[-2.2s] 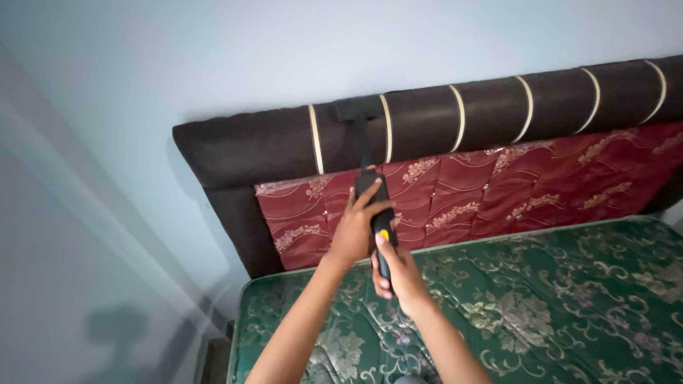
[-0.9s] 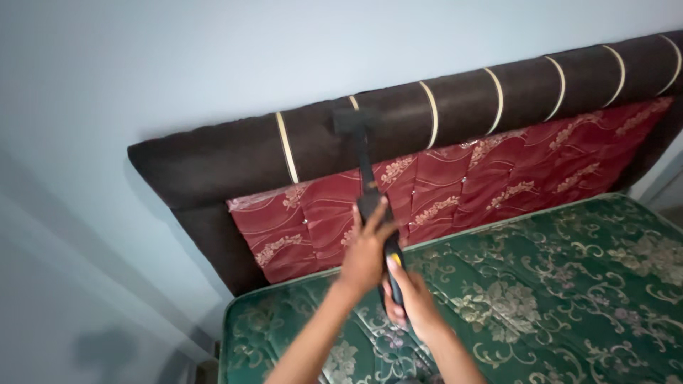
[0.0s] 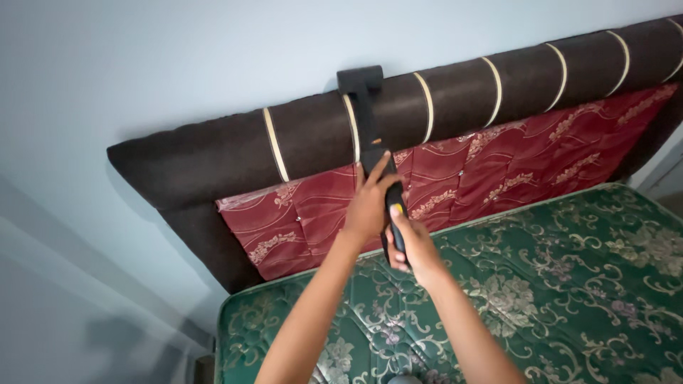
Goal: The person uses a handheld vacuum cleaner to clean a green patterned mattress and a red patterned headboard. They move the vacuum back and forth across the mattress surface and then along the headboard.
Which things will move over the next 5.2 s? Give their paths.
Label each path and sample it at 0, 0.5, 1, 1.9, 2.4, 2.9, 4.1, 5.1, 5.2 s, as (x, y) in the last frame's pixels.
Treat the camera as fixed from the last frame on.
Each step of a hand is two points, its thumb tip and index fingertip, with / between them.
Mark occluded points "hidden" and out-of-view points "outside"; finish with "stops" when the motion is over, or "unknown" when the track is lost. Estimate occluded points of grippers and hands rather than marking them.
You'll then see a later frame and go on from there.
black handheld vacuum cleaner: (379, 165) (395, 213) (405, 159) (417, 173) (415, 188) (408, 214) (397, 218) (386, 230) (385, 234)
left hand: (401, 195)/(402, 176) (424, 252)/(422, 235) (430, 188)/(429, 173) (435, 205)/(440, 188) (429, 224)/(437, 208) (424, 254)/(428, 240) (418, 256)/(420, 241) (408, 266)/(407, 253) (407, 270)/(407, 256)
right hand: (398, 210)/(393, 240) (416, 271)/(409, 303) (422, 199)/(415, 231) (438, 219)/(429, 251) (429, 238)/(420, 268) (430, 263)/(421, 293) (427, 270)/(417, 300) (407, 280)/(400, 311) (407, 285)/(399, 316)

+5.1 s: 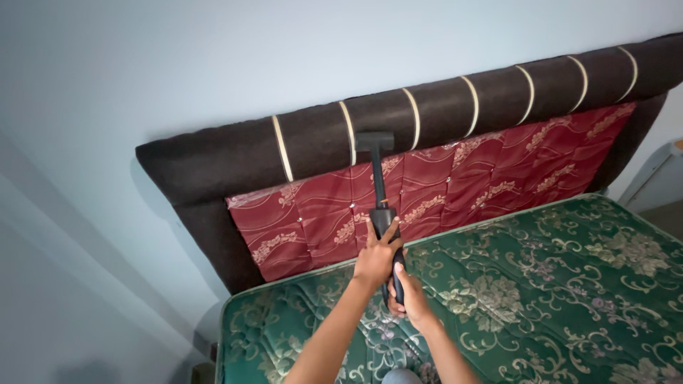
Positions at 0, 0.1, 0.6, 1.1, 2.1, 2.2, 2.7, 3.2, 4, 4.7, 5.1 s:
black handheld vacuum cleaner: (384, 221) (383, 225) (371, 216) (368, 206) (355, 198) (348, 195) (354, 231) (341, 242) (326, 224) (319, 244) (306, 220)
left hand: (404, 253)/(403, 242) (403, 256)/(403, 245) (394, 247)/(393, 235) (385, 238)/(387, 226) (377, 230)/(378, 217) (370, 226)/(373, 210) (376, 263)/(377, 251) (367, 270)/(366, 258) (352, 256)/(348, 238) (346, 276)/(345, 263) (330, 248)/(327, 232)
right hand: (403, 265)/(397, 294) (403, 270)/(396, 298) (392, 263)/(387, 292) (384, 249)/(380, 276) (375, 246)/(373, 276) (365, 241)/(367, 268) (366, 284)/(374, 306) (358, 311)/(365, 320) (338, 301)/(346, 311) (337, 323)/(351, 335) (319, 300)/(329, 313)

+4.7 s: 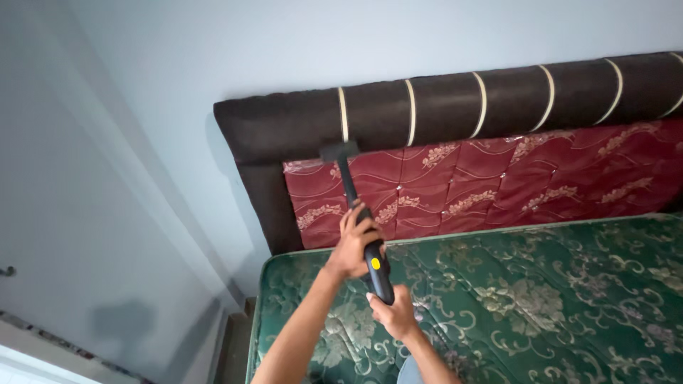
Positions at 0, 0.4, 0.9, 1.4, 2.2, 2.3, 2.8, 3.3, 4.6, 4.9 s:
black handheld vacuum cleaner: (360, 219) (351, 193) (351, 211) (345, 233) (332, 171) (330, 166) (332, 209) (328, 229) (315, 232) (308, 236)
left hand: (383, 254)/(383, 241) (372, 223)/(371, 208) (369, 248)/(371, 230) (367, 264)/(370, 255) (356, 198)/(352, 186) (352, 192)/(349, 180) (351, 240)/(352, 231) (347, 260)/(347, 250) (332, 264)/(333, 253) (325, 265)/(325, 254)
right hand: (368, 297)/(380, 311) (354, 272)/(362, 286) (352, 294)/(358, 305) (352, 303)/(359, 314) (335, 243)/(341, 258) (334, 236)/(340, 250) (334, 288)/(340, 300) (330, 304)/(340, 316) (316, 310)/(326, 321) (310, 312)/(319, 321)

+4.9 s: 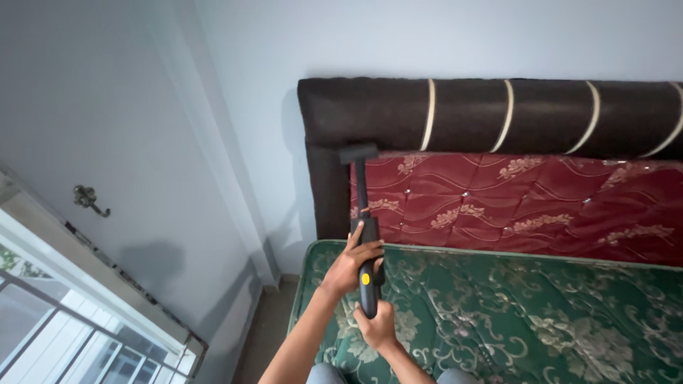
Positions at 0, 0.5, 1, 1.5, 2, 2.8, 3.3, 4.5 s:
black handheld vacuum cleaner: (365, 229) (353, 184) (355, 194) (351, 228) (325, 203) (326, 222) (341, 220) (328, 225)
left hand: (378, 261)/(380, 251) (371, 214)/(370, 205) (373, 226)/(374, 216) (365, 259)/(366, 250) (346, 229)/(346, 221) (346, 251)/(345, 242) (360, 246)/(358, 235) (335, 270)/(336, 272)
right hand: (355, 304)/(362, 315) (347, 260)/(356, 273) (352, 273)/(362, 283) (344, 307)/(350, 315) (330, 280)/(340, 286) (330, 295)/(335, 300) (342, 287)/(346, 302) (331, 264)/(324, 241)

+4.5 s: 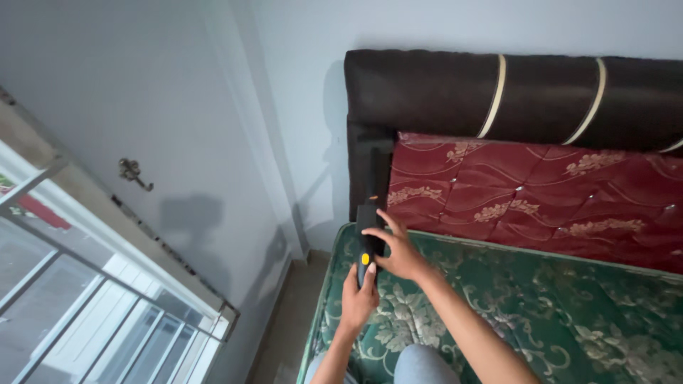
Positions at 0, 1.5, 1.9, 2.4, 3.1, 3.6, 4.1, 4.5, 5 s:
black handheld vacuum cleaner: (370, 215) (367, 256) (376, 222) (374, 271) (374, 247) (380, 268) (372, 239) (376, 282) (371, 226)
left hand: (374, 266)/(375, 266) (362, 310)/(365, 324) (382, 282)/(381, 290) (387, 318)/(382, 322) (394, 309)/(381, 306) (389, 319)/(378, 325) (378, 296)/(379, 303) (377, 325)/(381, 338) (372, 288)/(373, 298)
right hand: (370, 257)/(364, 232) (351, 291)/(350, 282) (362, 257)/(361, 248) (365, 300)/(362, 289) (369, 278)/(368, 262) (369, 292)/(370, 277) (361, 273)/(358, 259) (362, 307)/(362, 296) (356, 262)/(354, 249)

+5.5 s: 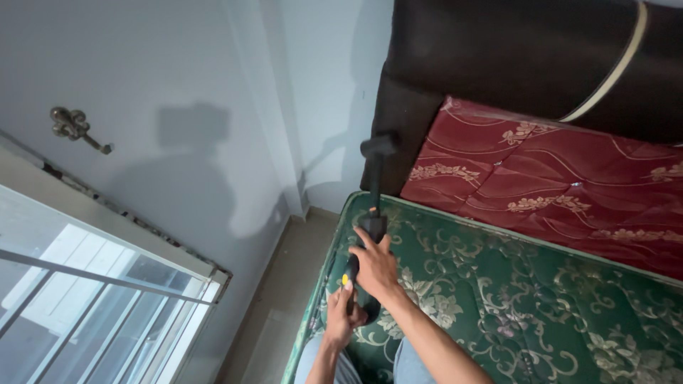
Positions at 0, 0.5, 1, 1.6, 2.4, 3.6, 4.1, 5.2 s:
black handheld vacuum cleaner: (371, 227) (368, 182) (371, 225) (397, 249) (376, 254) (426, 203) (430, 215) (428, 207)
left hand: (346, 284)/(351, 301) (336, 245)/(350, 259) (345, 274)/(355, 286) (377, 299)/(388, 314) (377, 292)/(379, 307) (426, 270)/(422, 282) (425, 273)/(423, 283) (418, 270)/(414, 284)
right hand: (361, 267)/(351, 252) (360, 228)/(352, 208) (365, 264)/(361, 250) (387, 291)/(385, 278) (361, 279)/(361, 270) (405, 240)/(405, 225) (410, 248)/(409, 233) (404, 244)/(405, 231)

